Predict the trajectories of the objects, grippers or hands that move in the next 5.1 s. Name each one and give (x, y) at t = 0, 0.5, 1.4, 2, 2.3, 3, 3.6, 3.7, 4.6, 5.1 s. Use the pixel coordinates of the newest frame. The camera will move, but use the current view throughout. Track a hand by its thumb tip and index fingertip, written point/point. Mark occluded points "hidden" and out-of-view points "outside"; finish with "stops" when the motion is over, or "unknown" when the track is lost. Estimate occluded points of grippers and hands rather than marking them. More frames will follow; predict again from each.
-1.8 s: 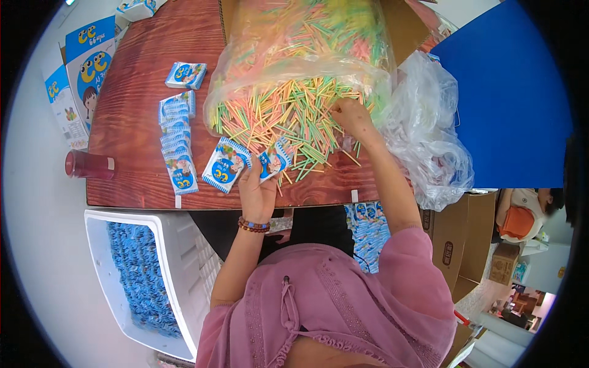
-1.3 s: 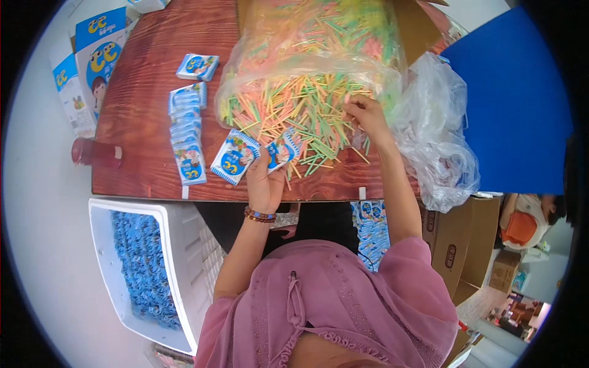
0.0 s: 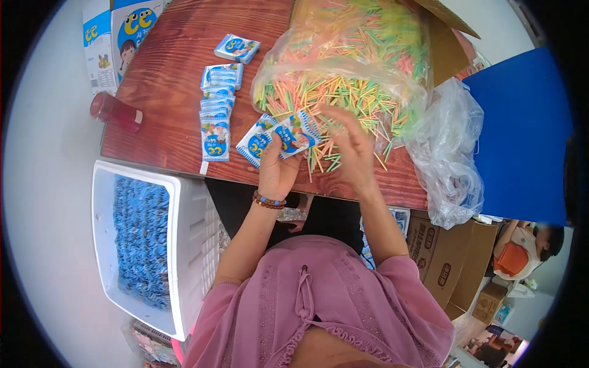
blue and white candy packet: (295, 134) (296, 136) (217, 146) stops
blue and white candy packet: (258, 140) (258, 140) (258, 140) (265, 140) (268, 133) (276, 164) (296, 166) (297, 166) (302, 168) (302, 167)
left hand: (273, 133)/(287, 123) (270, 133)/(273, 115) (227, 166)/(210, 154) (227, 160)/(206, 149) (228, 158)/(206, 149) (267, 157)/(270, 151) (279, 159)/(283, 155) (281, 157)/(285, 154) (284, 160)/(292, 162) (284, 160)/(292, 161)
right hand: (322, 135)/(317, 119) (312, 120)/(307, 124) (220, 132)/(225, 121) (276, 127)/(283, 125) (285, 117)/(284, 118) (294, 157)/(290, 155) (310, 156)/(314, 167) (315, 153)/(316, 162) (366, 129)/(368, 117) (362, 132)/(364, 117)

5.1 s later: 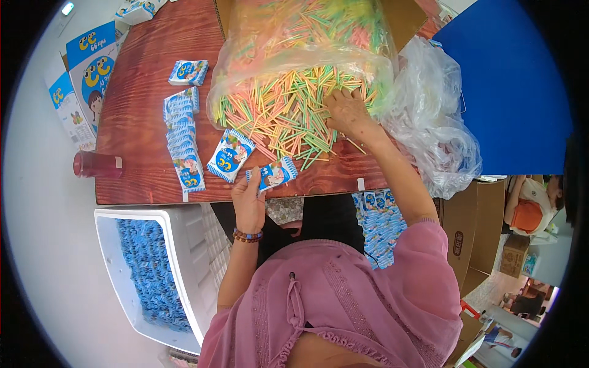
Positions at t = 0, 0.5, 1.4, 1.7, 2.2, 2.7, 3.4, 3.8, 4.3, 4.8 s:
blue and white candy packet: (273, 174) (274, 176) (280, 155) (285, 138) (277, 140) (280, 139) (263, 132) (222, 161) (187, 178) (189, 177)
bunch of colorful candy straws: hidden hidden (340, 99) (329, 107) (312, 122) (307, 123) hidden hidden hidden hidden
left hand: (254, 171)/(262, 170) (255, 172)/(262, 171) (258, 154)/(267, 152) (262, 138)/(270, 136) (258, 140)/(271, 140) (261, 137)/(273, 134) (250, 139)/(257, 122) (229, 165)/(228, 158) (206, 192)/(194, 188) (206, 189)/(190, 184)
right hand: (332, 120)/(330, 104) (333, 108)/(331, 102) (338, 91)/(334, 88) (335, 96)/(332, 92) (313, 117)/(310, 113) (302, 123)/(298, 110) (275, 130)/(270, 122) (236, 151)/(234, 149) (208, 152)/(211, 141) (245, 135)/(252, 129)

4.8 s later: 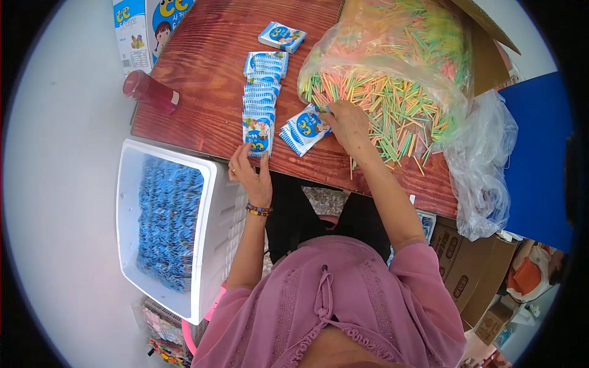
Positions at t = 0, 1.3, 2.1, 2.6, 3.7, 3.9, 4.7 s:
blue and white candy packet: (309, 124) (333, 143) (342, 167) stops
left hand: (265, 155)/(250, 144) (316, 131)/(319, 126) (327, 156)/(330, 161) (326, 155)/(328, 159) stops
right hand: (324, 117)/(332, 114) (353, 133)/(352, 137) (415, 141)/(423, 142) (398, 136)/(410, 138) (421, 125)/(423, 123) (414, 119)/(416, 116) (411, 116)/(409, 108)

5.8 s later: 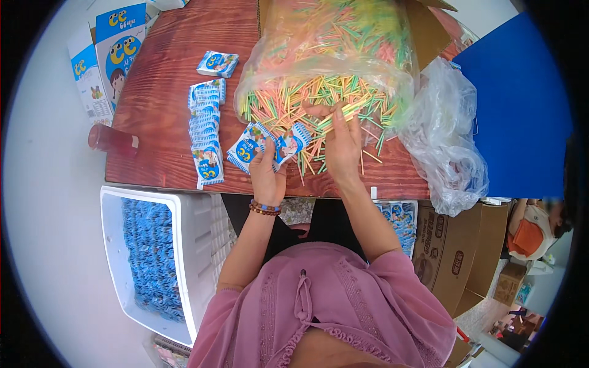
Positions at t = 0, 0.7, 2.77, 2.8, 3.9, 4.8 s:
blue and white candy packet: (290, 144) (291, 148) (292, 162) (291, 162) (274, 146) (211, 168)
bunch of colorful candy straws: (339, 116) (301, 132) hidden hidden hidden hidden
left hand: (267, 141)/(276, 140) (270, 141)/(277, 135) (265, 155)/(274, 147) (265, 154)/(274, 146) (257, 153)/(264, 139) (223, 182)/(207, 172)
right hand: (339, 110)/(325, 108) (308, 136)/(297, 117) (348, 141)/(348, 142) (341, 139)/(341, 138) (282, 146)/(279, 137) (218, 151)/(218, 143)

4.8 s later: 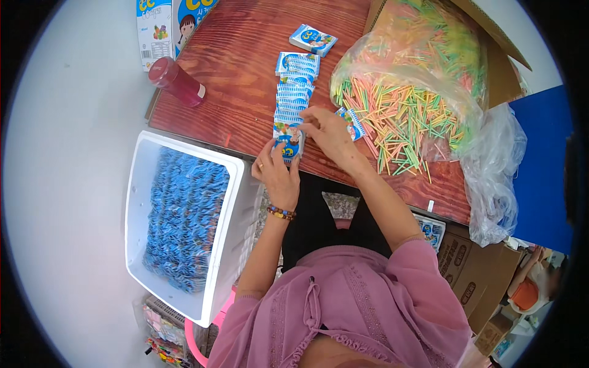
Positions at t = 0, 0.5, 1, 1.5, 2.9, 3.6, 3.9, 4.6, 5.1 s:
blue and white candy packet: (344, 127) (336, 132) (350, 122) (345, 118) (379, 159) (374, 179) stops
left hand: (295, 159)/(283, 144) (296, 146)/(282, 134) (315, 147)/(295, 129) (328, 125)/(326, 129) (352, 148)/(358, 145) (356, 169)/(363, 172) (355, 171)/(362, 172) (352, 171)/(358, 169) unknown
right hand: (303, 125)/(303, 118) (344, 122)/(352, 109) (359, 108)/(358, 108) (360, 114)/(359, 119) (388, 174)/(391, 156) (437, 112)/(432, 102) (433, 103)/(427, 96) (431, 109)/(428, 98) (441, 104)/(437, 99)

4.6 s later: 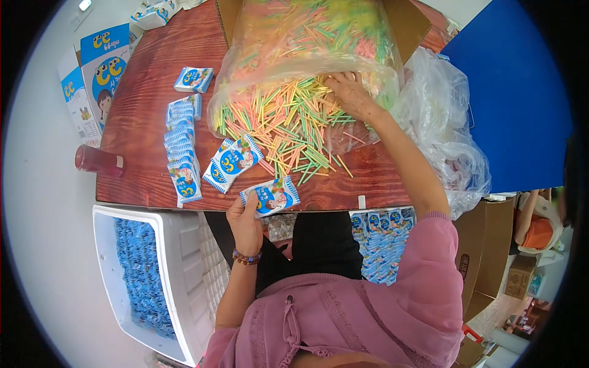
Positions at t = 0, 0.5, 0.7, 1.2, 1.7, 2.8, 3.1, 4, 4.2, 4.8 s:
blue and white candy packet: (271, 197) (272, 196) (272, 196) (268, 185) (273, 161) (263, 154) (242, 159) (234, 159) (228, 170) (189, 172)
bunch of colorful candy straws: hidden (346, 84) (328, 93) (345, 97) (310, 130) (261, 138) hidden hidden hidden hidden
right hand: (336, 95)/(327, 84) (338, 86)/(335, 81) (323, 103)/(323, 95) (341, 93)/(338, 90) (319, 119)/(312, 110) (277, 132)/(255, 118) (261, 148)/(254, 132) (241, 156)/(238, 143) (235, 165)/(230, 153) (188, 170)/(193, 164)

